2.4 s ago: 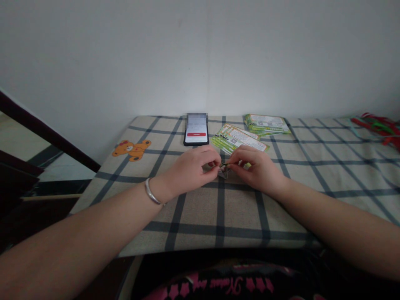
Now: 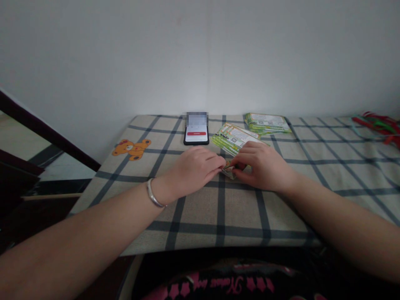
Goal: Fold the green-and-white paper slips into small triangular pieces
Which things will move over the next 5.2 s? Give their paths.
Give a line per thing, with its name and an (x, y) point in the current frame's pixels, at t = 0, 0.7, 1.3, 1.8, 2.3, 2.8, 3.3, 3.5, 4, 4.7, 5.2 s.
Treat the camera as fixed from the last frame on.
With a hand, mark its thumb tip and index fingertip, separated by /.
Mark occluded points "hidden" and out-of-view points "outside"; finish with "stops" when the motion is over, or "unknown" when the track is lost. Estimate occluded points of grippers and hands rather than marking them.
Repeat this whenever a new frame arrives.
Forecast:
left hand: (221, 169)/(220, 169) (223, 171)/(221, 173) (219, 172)/(218, 174) (218, 172)/(217, 174) (218, 173)/(217, 174) (216, 170)/(213, 171) (218, 175)/(218, 171) (219, 175)/(216, 171) (218, 170)/(213, 169) (220, 169)/(210, 167) (219, 168)/(212, 165)
right hand: (235, 170)/(232, 169) (232, 172)/(231, 172) (225, 171)/(223, 173) (231, 172)/(231, 172) (236, 171)/(234, 172) (235, 176)/(235, 172) (231, 179)/(230, 179) (229, 177)/(231, 177) (229, 169)/(234, 171) (227, 166)/(232, 168) (226, 166)/(233, 169)

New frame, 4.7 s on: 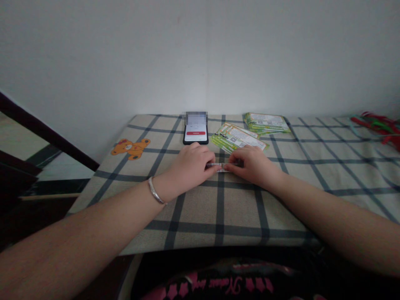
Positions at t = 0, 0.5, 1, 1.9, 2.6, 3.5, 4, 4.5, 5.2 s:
left hand: (219, 168)/(209, 167) (218, 167)/(211, 165) (217, 164)/(211, 164) (221, 170)/(219, 168) (222, 171)/(215, 170) (206, 165)/(209, 171) (216, 170)/(212, 168) (219, 171)/(212, 174) (218, 168)/(210, 171)
right hand: (226, 166)/(232, 167) (225, 166)/(232, 168) (226, 165)/(233, 166) (225, 170)/(233, 170) (224, 168)/(230, 174) (229, 168)/(237, 176) (227, 169)/(237, 174) (223, 173)/(227, 174) (227, 171)/(236, 174)

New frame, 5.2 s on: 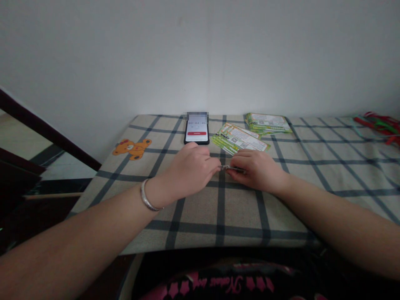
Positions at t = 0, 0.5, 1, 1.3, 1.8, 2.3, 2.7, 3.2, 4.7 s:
small folded green-and-white paper piece: (225, 168) (225, 167) (223, 159) (222, 156) (222, 156) (223, 157) (224, 161) (222, 163) (230, 125)
left hand: (219, 168)/(211, 171) (206, 166)/(212, 168) (206, 158)/(208, 159) (207, 155)/(201, 158) (207, 158)/(200, 159) (207, 158)/(199, 159) (210, 163)/(205, 166) (216, 167)/(211, 164) (210, 163)/(212, 160)
right hand: (228, 171)/(237, 174) (236, 168)/(237, 174) (238, 164)/(227, 162) (238, 158)/(229, 157) (237, 156)/(233, 153) (237, 158)/(234, 155) (233, 161)/(230, 160) (228, 163)/(227, 165) (237, 131)/(239, 132)

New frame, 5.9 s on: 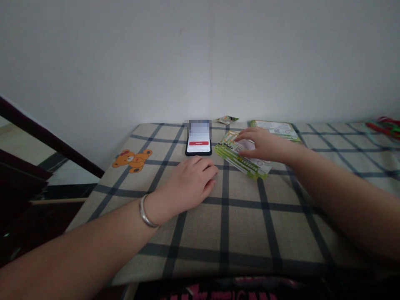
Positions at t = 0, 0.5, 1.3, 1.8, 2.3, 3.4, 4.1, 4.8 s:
green-and-white printed paper slip: (244, 152) (244, 152) (248, 157) (247, 160) (246, 161) (240, 175) (238, 178) (236, 190)
left hand: (213, 181)/(215, 175) (213, 181)/(215, 176) (214, 182)/(215, 176) (214, 182)/(216, 176) (214, 182)/(216, 177) (216, 183)/(223, 171) (215, 182)/(222, 171) (213, 179)/(213, 171)
right hand: (239, 153)/(234, 143) (262, 170)/(251, 156) (267, 177)/(251, 162) (265, 177)/(251, 163) (265, 180)/(250, 164) (246, 194)/(242, 193) (259, 186)/(249, 189) (261, 196)/(248, 199)

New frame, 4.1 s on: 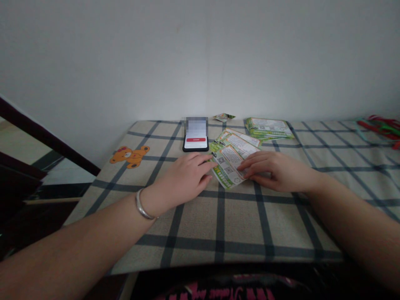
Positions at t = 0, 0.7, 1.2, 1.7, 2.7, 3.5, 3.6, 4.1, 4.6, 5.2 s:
green-and-white printed paper slip: (230, 166) (228, 177) (228, 181) (227, 179) (228, 180) (227, 176) (227, 175) (227, 174) (226, 173) (226, 177)
left hand: (211, 175)/(217, 165) (209, 173)/(209, 165) (212, 174)/(209, 168) (209, 165)/(210, 168) (213, 172)/(212, 169) (212, 166)/(214, 161) (211, 164)/(213, 160) (211, 163)/(213, 160) (211, 162)/(214, 161) (210, 166)/(211, 167)
right hand: (253, 177)/(243, 181) (254, 187)/(242, 190) (244, 189)/(241, 192) (233, 172)/(235, 172) (236, 169)/(234, 169) (237, 170)/(237, 160) (237, 169)/(237, 160) (238, 167)/(238, 161) (238, 166)/(239, 162) (236, 169)/(236, 167)

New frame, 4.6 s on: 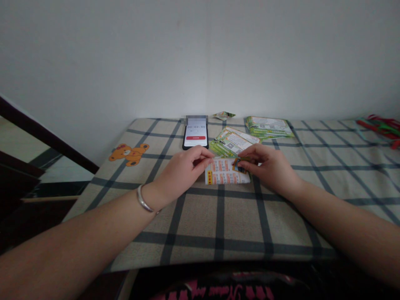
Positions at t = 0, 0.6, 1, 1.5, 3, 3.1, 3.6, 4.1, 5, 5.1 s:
green-and-white printed paper slip: (226, 171) (225, 174) (224, 175) (224, 175) (224, 175) (224, 175) (223, 177) stops
left hand: (211, 160)/(214, 158) (210, 164)/(211, 165) (210, 167)/(210, 166) (210, 168)/(209, 167) (210, 167)/(209, 166) (209, 167)/(210, 164) (214, 173)/(211, 173) (214, 180)/(211, 174) (216, 179)/(215, 170) (216, 179)/(217, 179)
right hand: (238, 164)/(239, 160) (236, 167)/(236, 165) (235, 168)/(234, 167) (234, 168)/(233, 165) (233, 167)/(233, 164) (233, 167)/(231, 166) (232, 177)/(227, 175) (230, 180)/(230, 175) (230, 182)/(227, 178) (230, 183)/(225, 184)

